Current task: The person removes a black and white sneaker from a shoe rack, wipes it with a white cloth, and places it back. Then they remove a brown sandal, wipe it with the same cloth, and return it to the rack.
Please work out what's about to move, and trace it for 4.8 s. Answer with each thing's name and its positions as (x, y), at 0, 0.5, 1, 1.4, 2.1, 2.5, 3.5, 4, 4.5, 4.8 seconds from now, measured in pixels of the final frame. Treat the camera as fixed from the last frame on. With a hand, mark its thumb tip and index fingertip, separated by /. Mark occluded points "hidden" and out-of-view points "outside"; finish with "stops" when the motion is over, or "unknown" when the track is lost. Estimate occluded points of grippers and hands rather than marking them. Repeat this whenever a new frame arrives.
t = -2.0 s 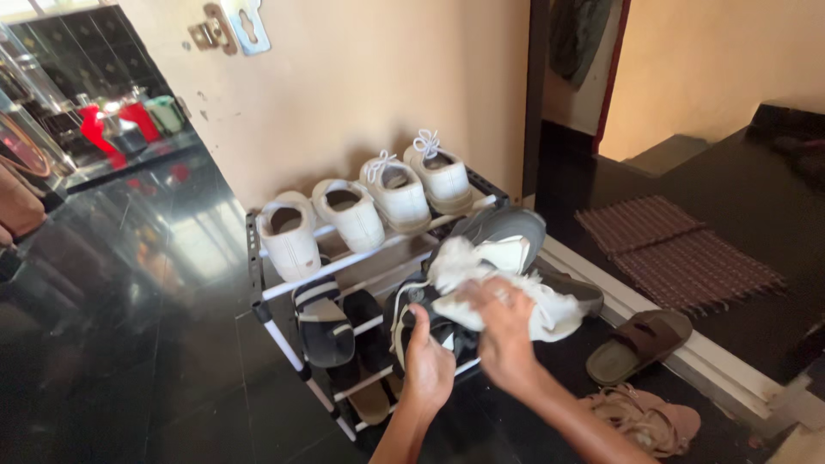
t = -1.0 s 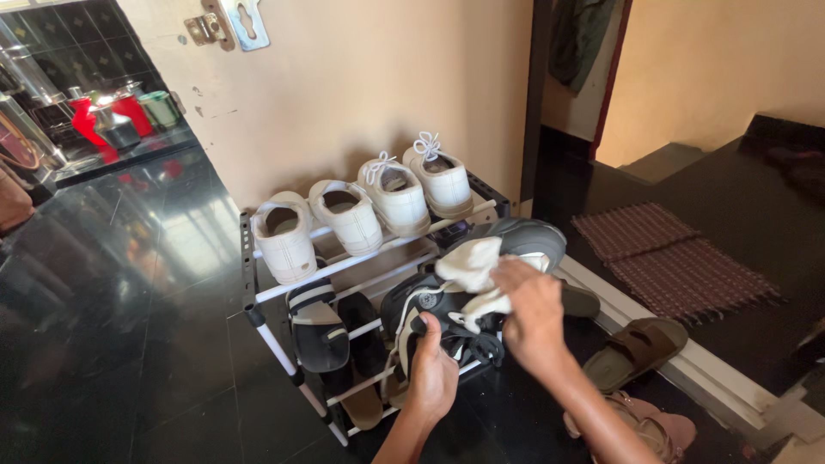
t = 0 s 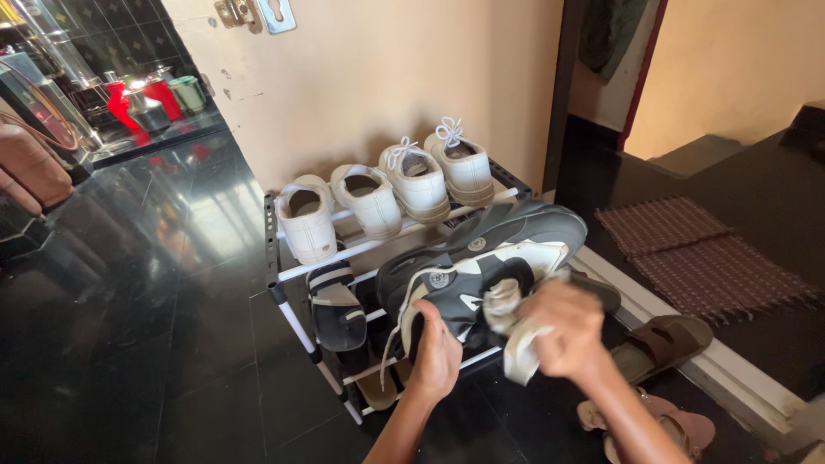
white cloth: (516, 325) (505, 277) (499, 315) (497, 307) (507, 341) (532, 309) (526, 300) (498, 334) (648, 246) (554, 293)
left hand: (417, 308)/(444, 293) (426, 310)/(459, 292) (395, 291)/(430, 267) (390, 288)/(434, 269) (426, 297)/(441, 286) (424, 297)/(440, 287) (417, 297)/(442, 285) (403, 296)/(425, 281) (484, 316)/(470, 303) (500, 325)/(496, 301)
right hand: (536, 311)/(522, 316) (522, 300)/(494, 275) (498, 331)/(494, 316) (485, 344)/(480, 317) (486, 325)/(499, 308) (512, 301)/(528, 290) (504, 303)/(519, 279) (517, 299)/(512, 289) (668, 236)/(672, 217) (547, 286)/(548, 269)

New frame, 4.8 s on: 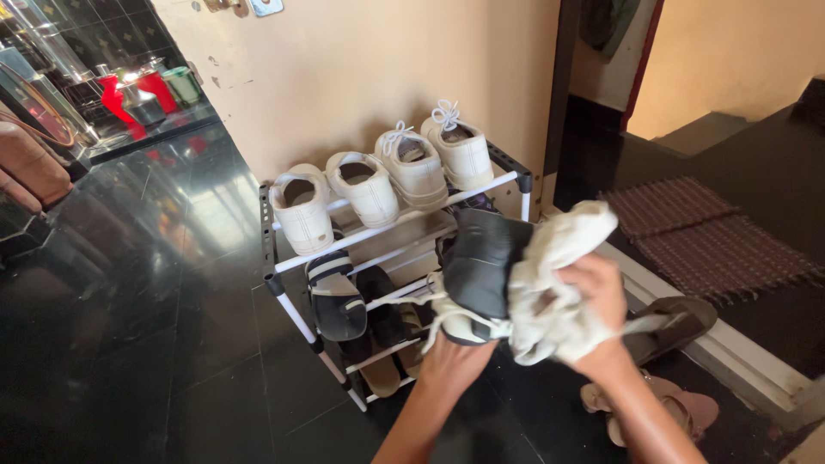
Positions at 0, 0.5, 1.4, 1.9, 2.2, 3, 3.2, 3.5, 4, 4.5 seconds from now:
black and white sneaker: (480, 273) (474, 296) (441, 269) (474, 256) (491, 249) (530, 229) (488, 220) (433, 207) (406, 196) (431, 194)
white cloth: (554, 286) (503, 280) (551, 273) (549, 295) (541, 282) (586, 267) (573, 255) (543, 308) (480, 379) (537, 321)
left hand: (501, 319)/(497, 295) (508, 330)/(510, 305) (469, 306)/(466, 308) (440, 283)/(434, 280) (431, 279)/(455, 282) (494, 315)/(494, 283) (430, 289)/(453, 262) (390, 279)/(408, 250) (381, 277)/(393, 250) (399, 280)/(409, 256)
right hand: (547, 279)/(549, 261) (489, 327)/(489, 278) (526, 289)/(538, 256) (556, 274)/(547, 275) (529, 293)/(518, 283) (539, 270)/(548, 252) (612, 258)/(579, 250) (525, 293)/(528, 260) (468, 351)/(463, 334) (508, 304)/(523, 235)

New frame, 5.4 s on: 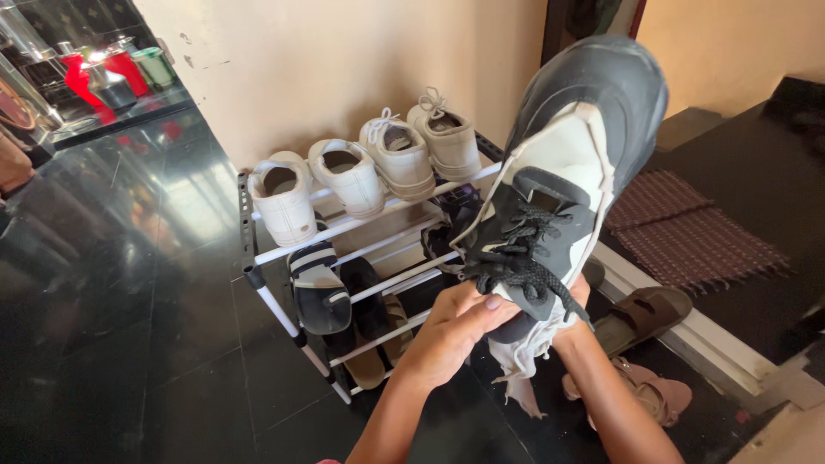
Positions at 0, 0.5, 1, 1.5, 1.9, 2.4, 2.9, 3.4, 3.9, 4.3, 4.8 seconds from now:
black and white sneaker: (557, 193) (612, 166) (566, 198) (549, 217) (526, 222) (469, 233) (490, 259) (447, 290) (376, 263) (357, 258) (374, 256)
white cloth: (526, 354) (541, 339) (637, 285) (623, 297) (606, 294) (513, 377) (526, 370) (523, 394) (445, 352) (426, 343) (436, 335)
left hand: (497, 301)/(522, 288) (454, 267)/(453, 258) (326, 260)/(323, 224) (348, 259)/(336, 223) (396, 263)/(393, 215) (497, 304)/(429, 218) (541, 335)/(462, 242) (468, 294)/(426, 289) (403, 286)/(376, 266) (411, 296)/(375, 266) (410, 296)/(392, 275)
right hand: (562, 261)/(539, 250) (596, 254)/(565, 236) (643, 255)/(684, 194) (617, 267)/(659, 203) (623, 254)/(628, 206) (543, 248)/(508, 251) (553, 254)/(522, 254) (512, 302)/(495, 310) (436, 287)/(428, 283) (433, 270)/(421, 275) (445, 266)/(430, 283)

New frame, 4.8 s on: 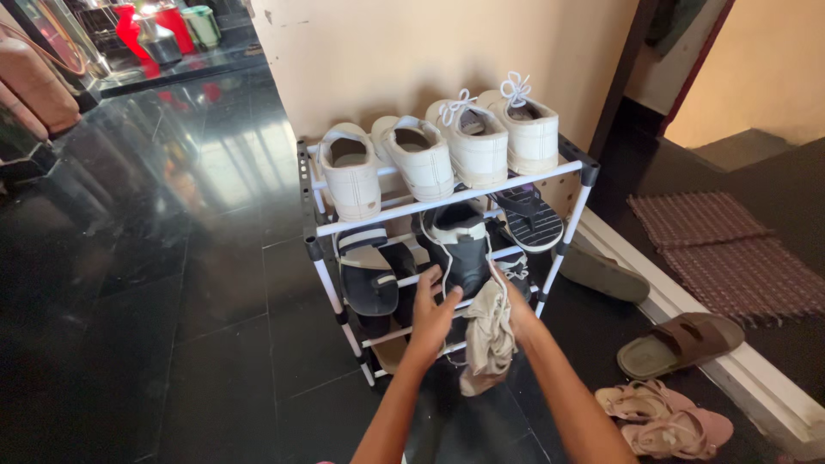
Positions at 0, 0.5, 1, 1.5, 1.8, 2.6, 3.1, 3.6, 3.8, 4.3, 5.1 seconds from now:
white cloth: (487, 335) (545, 312) (560, 253) (542, 343) (531, 371) stops
left hand: (460, 291)/(441, 268) (462, 287)/(450, 269) (467, 287)/(458, 271) (467, 278)/(459, 266) (471, 273)/(463, 270) (475, 267)/(486, 263) (478, 264)/(484, 263) (466, 262)/(467, 263) (468, 265)/(470, 270) (477, 271)/(476, 274) (454, 266)/(454, 260)
right hand: (494, 265)/(475, 280) (546, 264)/(552, 274) (575, 243)/(589, 214) (526, 259)/(527, 248) (488, 266)/(489, 262) (486, 278)/(485, 272) (480, 283)/(477, 280) (491, 281)/(491, 273) (492, 273)/(495, 266) (500, 257)/(487, 252) (513, 268)/(507, 266)

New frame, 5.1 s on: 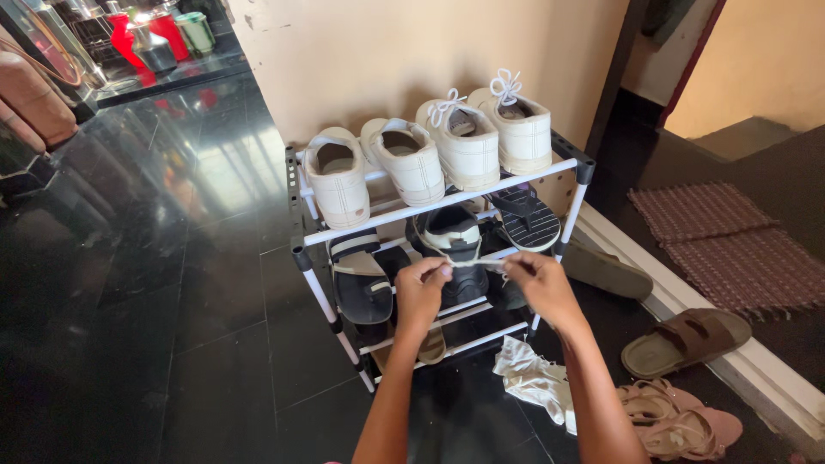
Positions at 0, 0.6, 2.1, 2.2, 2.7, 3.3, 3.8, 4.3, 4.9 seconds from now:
left hand: (449, 269)/(449, 262) (410, 253)/(410, 252) (453, 264)/(456, 270) (453, 263)/(456, 267) (452, 265)/(454, 269) (465, 271)/(460, 263) (459, 258)/(458, 256) (469, 262)/(466, 256) (467, 260)/(461, 258)
right hand: (508, 269)/(503, 267) (536, 244)/(531, 244) (487, 250)/(481, 257) (486, 248)/(480, 254) (485, 242)/(480, 250) (489, 250)/(481, 249) (476, 255)/(477, 248) stops

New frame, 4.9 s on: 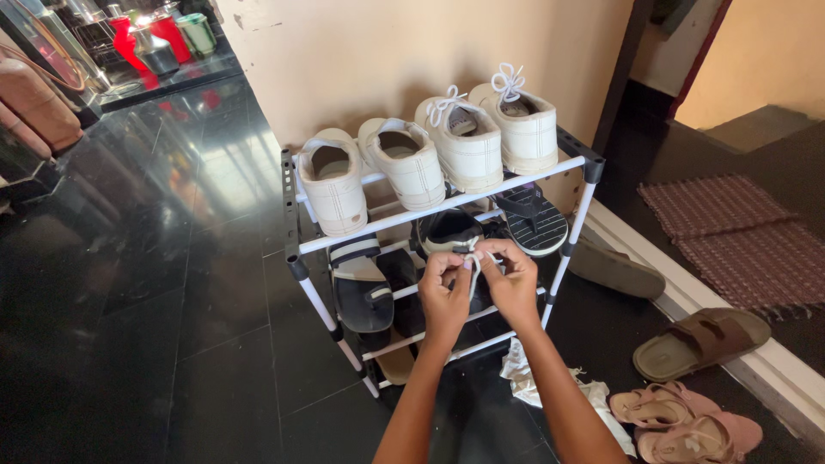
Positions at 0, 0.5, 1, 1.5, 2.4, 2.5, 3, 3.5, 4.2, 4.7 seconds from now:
left hand: (468, 263)/(461, 261) (473, 266)/(471, 256) (465, 266)/(450, 257) (465, 266)/(462, 255) (462, 262)/(463, 255) (462, 261)/(461, 254) (457, 267)/(462, 257) (452, 263)/(456, 256) (463, 262)/(464, 259) (448, 251)/(448, 252)
right hand: (478, 255)/(479, 250) (476, 253)/(478, 248) (471, 261)/(469, 253) (468, 267)/(466, 258) (467, 260)/(472, 252) (467, 260)/(470, 254) (470, 262)/(471, 258) (470, 282)/(477, 280) (471, 271)/(473, 265) (484, 275)/(487, 273)

